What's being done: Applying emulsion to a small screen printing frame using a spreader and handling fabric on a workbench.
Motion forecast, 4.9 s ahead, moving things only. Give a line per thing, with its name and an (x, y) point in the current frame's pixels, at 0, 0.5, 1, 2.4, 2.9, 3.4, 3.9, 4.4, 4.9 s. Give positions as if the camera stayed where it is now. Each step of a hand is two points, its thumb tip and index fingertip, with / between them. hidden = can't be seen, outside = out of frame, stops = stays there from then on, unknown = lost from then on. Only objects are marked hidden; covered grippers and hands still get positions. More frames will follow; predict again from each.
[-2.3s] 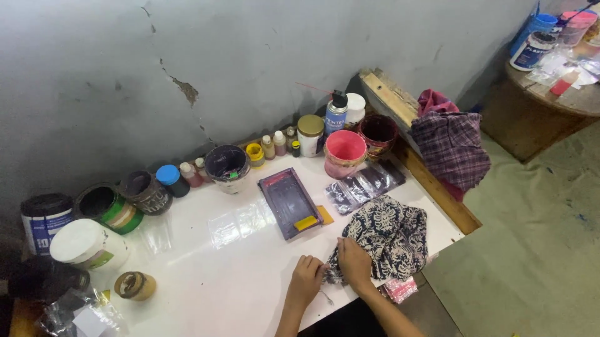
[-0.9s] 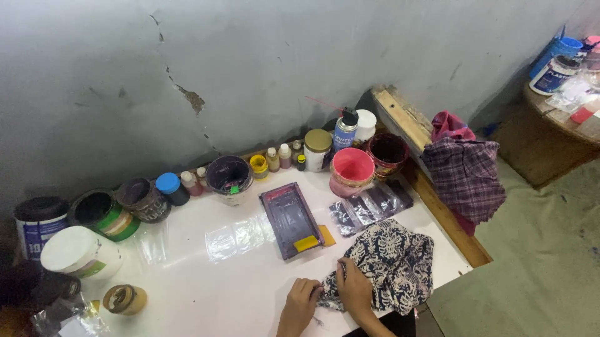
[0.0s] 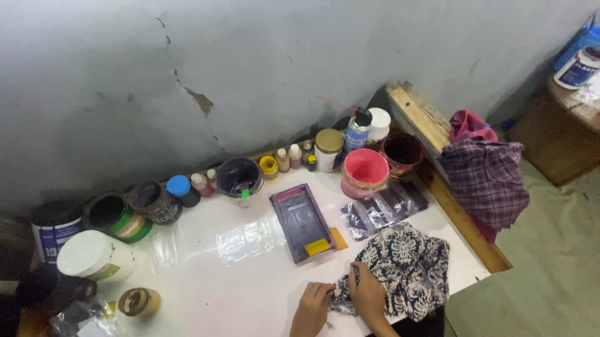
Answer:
small purple screen printing frame: (303, 223) (303, 223) (303, 223) (302, 223) (301, 223) (302, 222) (303, 220) (308, 214) (274, 237)
yellow spreader: (317, 247) (317, 247) (317, 247) (317, 247) (317, 247) (317, 247) (320, 242) (325, 240) (290, 264)
left hand: (332, 293)/(333, 288) (339, 297)/(336, 291) (336, 295)/(335, 288) (286, 262)/(268, 248) (286, 262)/(266, 247) (286, 261)/(265, 247) (287, 261)/(265, 248) (286, 261)/(265, 248) (269, 263)/(259, 258)
right hand: (351, 272)/(352, 266) (348, 270)/(355, 281) (348, 269)/(355, 281) (320, 225)/(326, 222) (322, 226)/(325, 226) (323, 224)/(326, 224) (324, 223)/(327, 222) (330, 222)/(333, 220) (297, 240)/(302, 241)

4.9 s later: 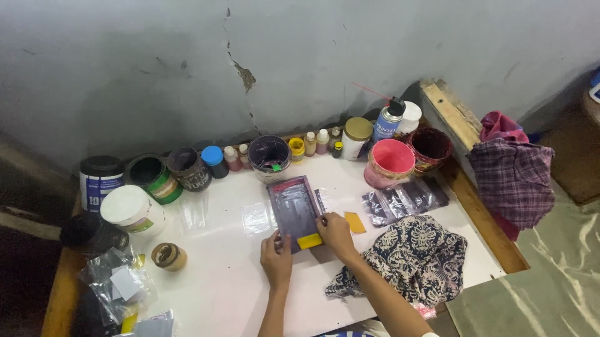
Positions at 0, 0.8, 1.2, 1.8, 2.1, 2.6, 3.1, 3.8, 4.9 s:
right hand: (317, 220)/(321, 222) (336, 217)/(333, 206) stops

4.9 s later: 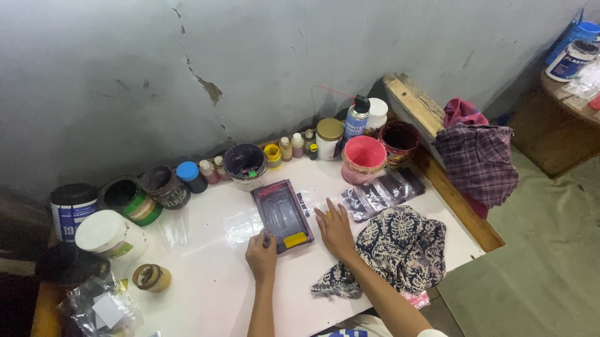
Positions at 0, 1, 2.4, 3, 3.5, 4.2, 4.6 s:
left hand: (271, 236)/(267, 230) (333, 291)/(322, 270) (339, 300)/(315, 297) (338, 315)/(328, 302) (333, 305)/(326, 301) (301, 265)/(297, 259) (303, 250)/(263, 219)
right hand: (318, 217)/(315, 209) (335, 276)/(337, 274) (329, 251)/(326, 256) (315, 285)/(312, 284) (320, 286)/(320, 286) (333, 283)/(331, 284) (299, 252)/(296, 236)

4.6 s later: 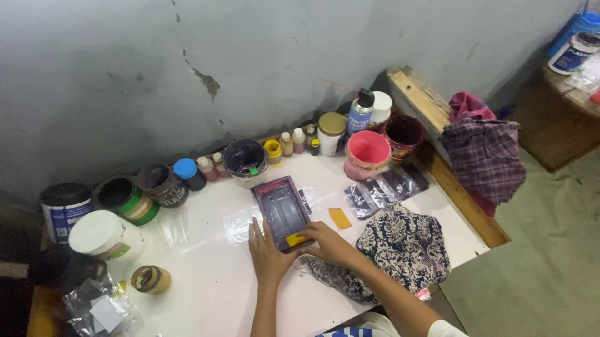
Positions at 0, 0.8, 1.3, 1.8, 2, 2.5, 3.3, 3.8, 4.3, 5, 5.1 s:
yellow spreader: (296, 239) (281, 204) (280, 201) (291, 231) (285, 219) (274, 204) (282, 197) (281, 209) (291, 224) (282, 203) (285, 211)
right hand: (300, 251)/(297, 235) (281, 206)/(287, 206) (289, 204)/(282, 200) (302, 245)/(298, 233) (290, 219)/(289, 221) (283, 210)/(274, 205) (292, 198)/(278, 196) (291, 213)/(281, 206) (297, 224)/(296, 227) (293, 207)/(283, 203) (296, 215)/(287, 209)

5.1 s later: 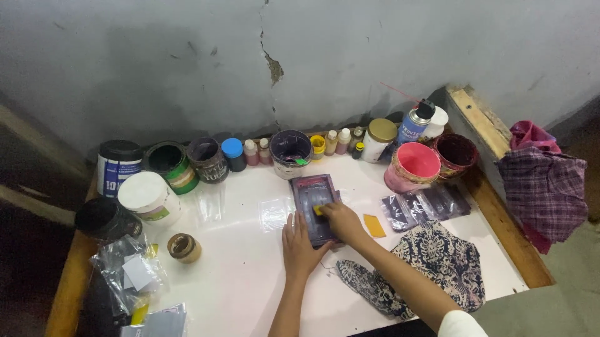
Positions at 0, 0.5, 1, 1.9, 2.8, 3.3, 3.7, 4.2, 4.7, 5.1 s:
yellow spreader: (319, 210) (316, 220) (315, 205) (324, 237) (320, 228) (314, 196) (313, 212) (314, 208) (312, 202) (319, 225)
right hand: (328, 216)/(320, 208) (315, 220)/(321, 231) (319, 211)/(319, 211) (331, 240)/(327, 240) (323, 230)/(319, 227) (317, 198)/(313, 197) (324, 219)/(317, 215) (322, 209)/(319, 210) (319, 207)/(310, 197) (327, 234)/(321, 227)

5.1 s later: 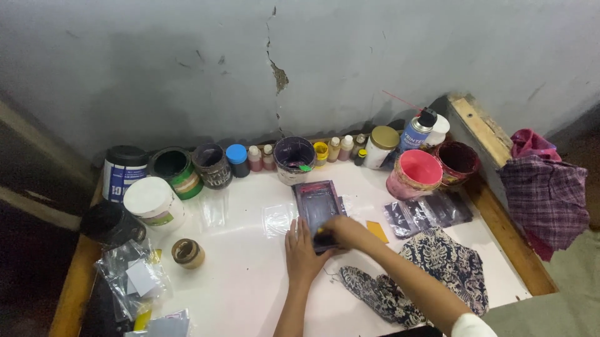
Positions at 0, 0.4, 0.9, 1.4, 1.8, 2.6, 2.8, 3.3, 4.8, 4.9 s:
yellow spreader: (322, 230) (317, 199) (325, 234) (325, 233) (314, 205) (317, 225) (321, 236) (323, 245) stops
left hand: (335, 249)/(304, 219) (338, 249)/(302, 218) (334, 248)/(304, 219) (303, 224)/(302, 206) (304, 226)/(305, 210) (304, 227)/(304, 210) (303, 226)/(304, 210) (305, 225)/(303, 210) (305, 229)/(302, 227) (305, 228)/(302, 226)
right hand: (329, 239)/(323, 233) (324, 203)/(315, 198) (332, 247)/(325, 232) (335, 236)/(325, 232) (322, 208)/(315, 206) (328, 228)/(317, 224) (330, 241)/(321, 234) (339, 251)/(323, 242) (355, 229)/(354, 215) (355, 228)/(354, 215)

